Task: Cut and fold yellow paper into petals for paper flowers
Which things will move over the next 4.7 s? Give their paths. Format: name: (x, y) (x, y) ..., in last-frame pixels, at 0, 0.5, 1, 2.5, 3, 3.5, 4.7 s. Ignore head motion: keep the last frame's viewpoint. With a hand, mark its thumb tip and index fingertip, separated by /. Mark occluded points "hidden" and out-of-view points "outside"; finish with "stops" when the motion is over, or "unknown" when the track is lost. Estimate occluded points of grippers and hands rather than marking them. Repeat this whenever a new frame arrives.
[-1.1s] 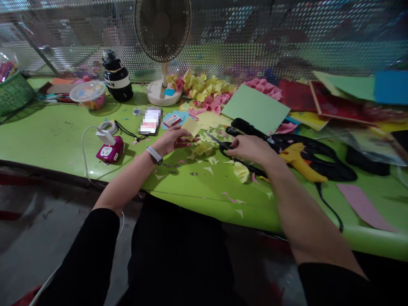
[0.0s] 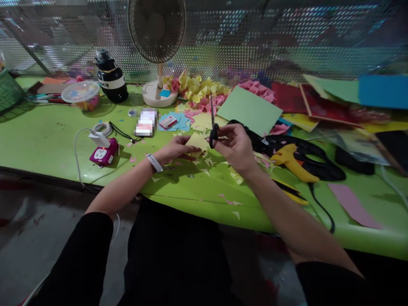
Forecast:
black-handled scissors: (213, 126) (203, 134) (216, 141) (211, 147) (211, 147) (210, 147) (208, 149)
small yellow paper square: (198, 144) (193, 141) (186, 138) (184, 139) (184, 138) (183, 138) (187, 143)
left hand: (199, 151)/(201, 145) (197, 145)/(198, 141) (196, 141)/(193, 139) (195, 140)/(193, 138) (194, 140)/(192, 139) (195, 141)/(192, 140) (197, 147)/(195, 145)
right hand: (208, 140)/(216, 132) (206, 146)/(211, 137) (214, 153)/(219, 146) (210, 159)/(215, 153) (209, 158)/(216, 154) (209, 156)/(218, 153) (208, 159)/(214, 155)

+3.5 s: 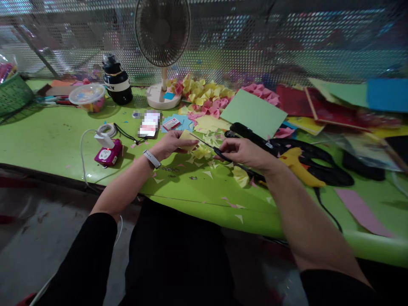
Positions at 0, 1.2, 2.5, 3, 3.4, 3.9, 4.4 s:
black-handled scissors: (214, 149) (212, 151) (224, 141) (216, 133) (223, 143) stops
small yellow paper square: (187, 139) (191, 144) hidden hidden hidden hidden (168, 159)
left hand: (198, 143)/(195, 142) (201, 148)/(198, 146) (182, 137)/(178, 139) (184, 139)/(182, 140) (185, 140)/(182, 142) (185, 141)/(182, 144) (190, 140)/(189, 141)
right hand: (213, 158)/(221, 155) (211, 161)/(218, 157) (226, 140)/(227, 139) (217, 150)/(216, 152) (211, 149)/(216, 152) (214, 146)/(212, 146) (204, 132)/(207, 123)

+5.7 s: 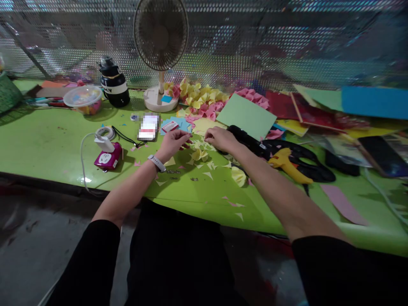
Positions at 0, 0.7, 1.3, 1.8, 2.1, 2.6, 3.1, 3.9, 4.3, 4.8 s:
thin yellow paper strip: (190, 134) (191, 135) (197, 138) (200, 140) (200, 140) (201, 141) (201, 138) (204, 138) (206, 137) (206, 135)
left hand: (190, 135)/(190, 138) (189, 136)/(190, 139) (195, 137)/(195, 139) (199, 141)/(199, 142) (201, 144)/(202, 144) (200, 142)/(200, 141) (198, 138)/(196, 127) (200, 145)/(199, 127) (201, 147)/(199, 126) (201, 142)/(195, 120)
right hand: (206, 140)/(206, 140) (210, 139)/(207, 140) (207, 133)/(202, 137) (206, 137)/(199, 134) (202, 139)/(201, 142) (219, 128)/(224, 128) (203, 144)/(206, 137) (202, 148)/(205, 142) (204, 146)/(206, 141) (202, 150)/(202, 141)

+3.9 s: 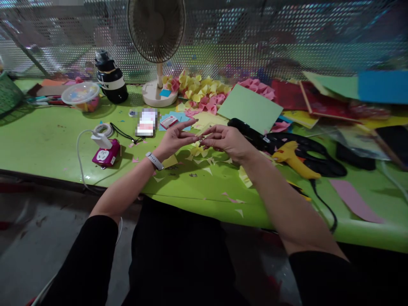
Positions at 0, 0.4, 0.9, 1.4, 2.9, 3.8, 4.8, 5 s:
left hand: (198, 140)/(197, 121) (199, 142)/(197, 120) (198, 136)/(193, 114) (199, 140)/(196, 115) (198, 132)/(194, 134) (198, 135)/(196, 133) (198, 135)/(195, 135) (198, 135)/(193, 137)
right hand: (199, 143)/(203, 137) (201, 141)/(204, 136) (199, 145)/(200, 136) (203, 139)/(202, 134) (199, 140)/(198, 142) (200, 141)/(197, 140) (199, 142)/(195, 143) (197, 144)/(194, 144)

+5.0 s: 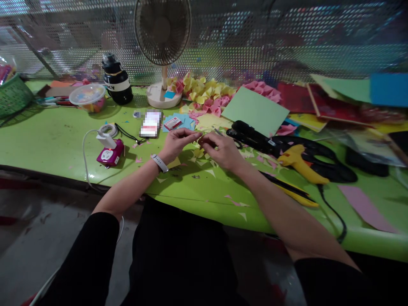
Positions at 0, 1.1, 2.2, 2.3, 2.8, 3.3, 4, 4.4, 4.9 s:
thin yellow paper strip: (200, 138) (202, 138) (200, 137) (201, 137) (203, 138) (195, 128) (196, 134) (206, 137) (207, 136)
left hand: (202, 136)/(196, 138) (202, 135)/(199, 138) (202, 138)/(199, 137) (201, 137)/(200, 137) (202, 138)/(199, 140) (195, 127)/(192, 134) (194, 124)/(193, 137) (207, 144)/(206, 144) (204, 138)/(203, 141)
right hand: (200, 145)/(198, 145) (200, 145)/(200, 149) (199, 143)/(199, 146) (199, 143)/(199, 146) (198, 145)/(199, 149) (212, 133)/(207, 126) (201, 142)/(203, 146) (207, 135)/(206, 136) (208, 133)/(208, 136)

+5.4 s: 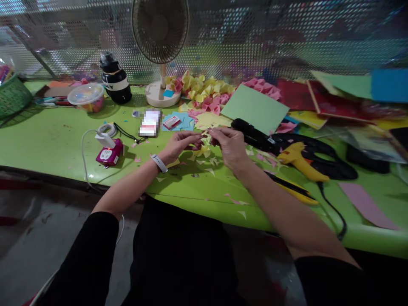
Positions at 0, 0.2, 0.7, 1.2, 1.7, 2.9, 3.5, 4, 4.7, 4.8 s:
left hand: (202, 137)/(202, 138) (199, 133)/(199, 135) (197, 130)/(198, 132) (201, 136)/(201, 135) stops
right hand: (207, 130)/(207, 134) (206, 131)/(204, 131) (201, 134)/(204, 137) (200, 137)/(204, 140) (200, 140)/(203, 142) (198, 144)/(201, 146) (199, 142)/(201, 145) (199, 142)/(202, 145) (198, 143)/(199, 145) (199, 143)/(197, 146)

